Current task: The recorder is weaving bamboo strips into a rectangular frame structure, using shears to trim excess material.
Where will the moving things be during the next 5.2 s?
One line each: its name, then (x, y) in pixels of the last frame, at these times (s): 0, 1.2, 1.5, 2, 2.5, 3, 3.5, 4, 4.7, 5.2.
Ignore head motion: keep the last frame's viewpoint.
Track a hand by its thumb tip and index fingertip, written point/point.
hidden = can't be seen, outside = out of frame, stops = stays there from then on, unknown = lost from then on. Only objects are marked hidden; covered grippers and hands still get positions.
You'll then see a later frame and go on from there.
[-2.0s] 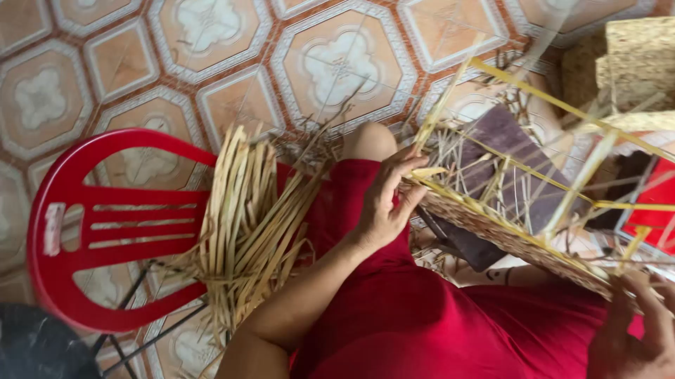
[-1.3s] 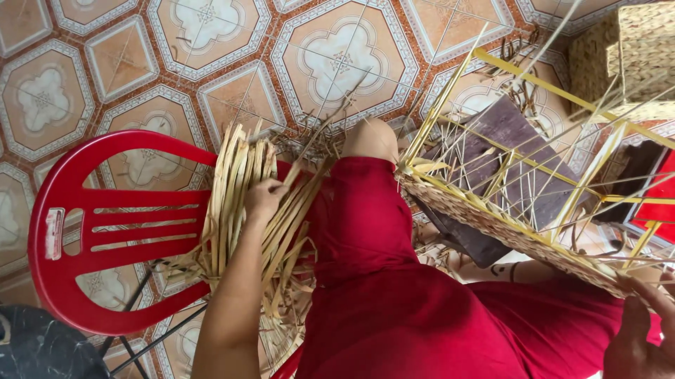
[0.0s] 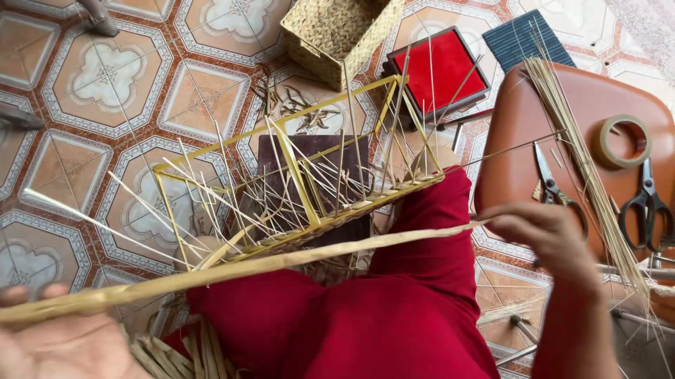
dried weaving strip: (243, 268) (251, 246) (251, 242) (204, 271) (300, 254) (334, 263) (339, 237) (349, 235) (348, 232) (341, 231)
metal shears with brass-toned handles: (554, 195) (523, 300) (481, 268) (536, 233) (562, 203) (508, 272) stops
right hand: (498, 221)/(487, 218) (534, 313)/(507, 277) (497, 298)/(465, 247) (525, 245)/(536, 213) (557, 216)/(574, 198) (377, 232)/(367, 213) (362, 234)/(365, 226) (366, 234)/(366, 232) (377, 224)/(369, 223) (354, 230)/(359, 226)

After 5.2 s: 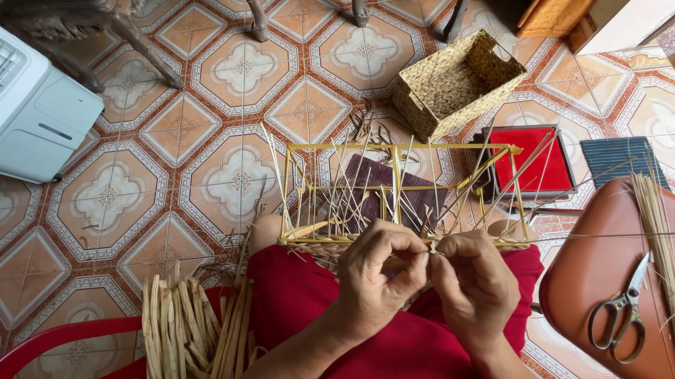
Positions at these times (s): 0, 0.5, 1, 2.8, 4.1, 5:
dried weaving strip: (431, 248) (433, 255) (422, 258) (225, 307) (390, 268) (399, 266)
split-off dried weaving strip: hidden hidden hidden (527, 308) (344, 308) (337, 328)
metal shears with brass-toned handles: (624, 305) (624, 305) (624, 305) (624, 305) (622, 312) (648, 310)
left hand: (427, 254)/(420, 248) (430, 254)/(422, 244) (420, 248)/(414, 246) (155, 196)/(179, 169) (377, 247)/(382, 238) (390, 234)/(389, 234)
right hand: (437, 254)/(444, 252) (445, 255)/(442, 254) (436, 243)/(433, 240) (623, 289)/(623, 283) (625, 331)/(637, 330) (618, 298)/(632, 304)

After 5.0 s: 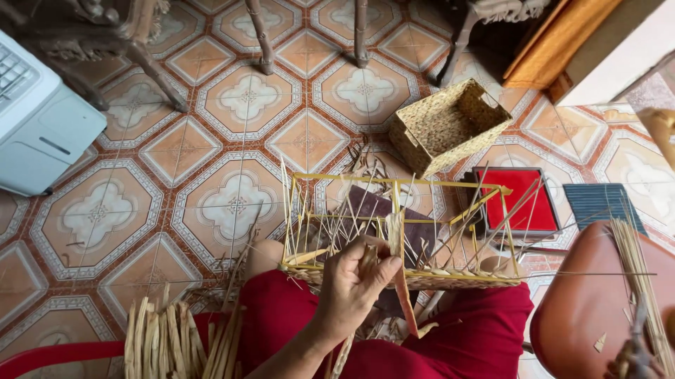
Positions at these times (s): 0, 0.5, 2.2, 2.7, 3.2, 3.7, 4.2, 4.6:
dried weaving strip: (404, 290) (437, 308) (407, 277) (410, 276) (402, 235) (411, 248) (358, 312) (375, 252)
split-off dried weaving strip: (343, 353) (395, 279) (356, 266) (362, 265) (373, 309) (394, 332) (432, 275) (412, 288)
metal shears with brass-toned handles: (638, 337) (476, 319) (541, 275) (530, 288) (530, 288) (402, 285) (482, 253) (473, 240)
left hand: (395, 258)/(394, 258) (429, 279)/(429, 273) (390, 278)/(393, 272) (395, 278)/(398, 272) (396, 221)/(407, 224) (378, 221)/(389, 216) (351, 244)/(351, 226) (412, 256)/(411, 258)
right hand: (608, 325)/(622, 330) (453, 354)/(480, 286) (578, 332)/(524, 238) (583, 348)/(528, 259) (497, 325)/(498, 267) (387, 305)/(400, 273) (435, 286)/(455, 248) (428, 272)/(453, 225)

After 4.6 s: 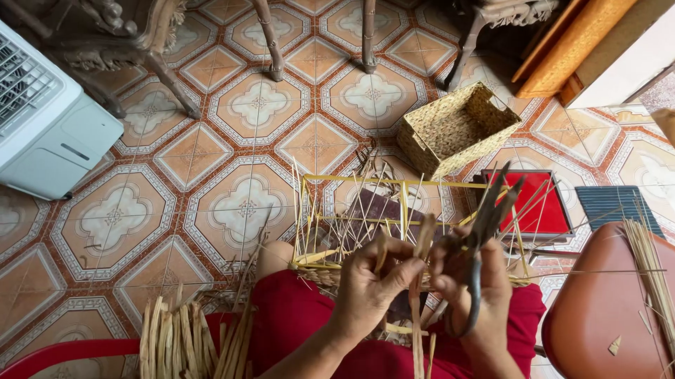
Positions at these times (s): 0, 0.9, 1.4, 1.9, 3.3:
dried weaving strip: (380, 258) (357, 254) (360, 249) (369, 258) (344, 268)
split-off dried weaving strip: (417, 295) (399, 263) (411, 268) (417, 307) (396, 274)
metal shears with brass-toned handles: (477, 247) (439, 288) (427, 281) (434, 282) (520, 264)
left hand: (416, 262)/(415, 264) (395, 248)/(398, 249) (400, 248)/(403, 245) (409, 257)/(410, 262) (380, 277)/(374, 284)
right hand: (432, 278)/(457, 232) (410, 303)/(435, 248) (399, 305)/(422, 251) (408, 301)/(421, 253) (557, 318)/(502, 244)

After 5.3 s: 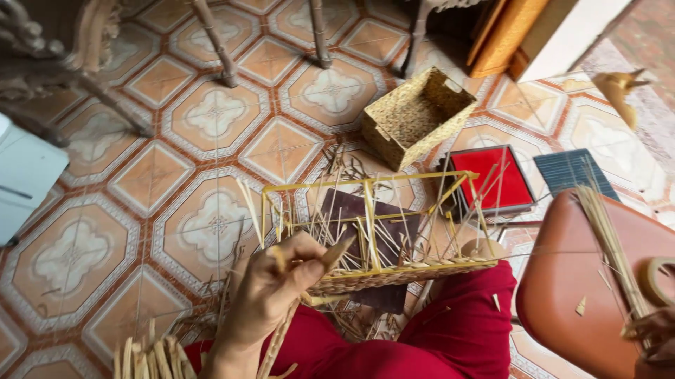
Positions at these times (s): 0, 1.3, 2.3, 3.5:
yellow wire basket frame, partly woven: (374, 232) (374, 232) (374, 232) (393, 227)
dried weaving strip: (290, 300) (362, 281) (444, 304) hidden
split-off dried weaving strip: (335, 253) hidden (637, 353) hidden
left hand: (322, 270)/(327, 282) (343, 252)/(373, 251) (314, 305)/(323, 296) (283, 288)/(282, 273)
right hand: (627, 329)/(642, 309) outside (497, 306)/(476, 286) unknown

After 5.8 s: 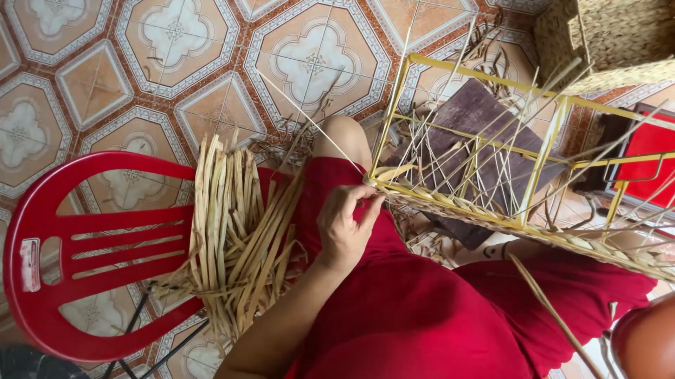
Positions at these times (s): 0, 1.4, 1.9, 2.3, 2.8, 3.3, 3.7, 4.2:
yellow wire basket frame, partly woven: (533, 174) (548, 169) (540, 158) (543, 164) (537, 172) (524, 170) (527, 169) (533, 173)
dried weaving strip: (548, 307) (523, 327) (492, 292) (466, 263) (433, 225) (406, 219) (407, 215) (405, 211)
left hand: (381, 195)/(369, 191) (347, 188)/(345, 172) (362, 174)/(367, 143) (371, 185)/(373, 148) (387, 194)/(385, 147) (383, 194)/(376, 154) (385, 196)/(378, 158) (376, 181)/(379, 165)
right hand: outside/(624, 350) outside/(570, 343) unknown

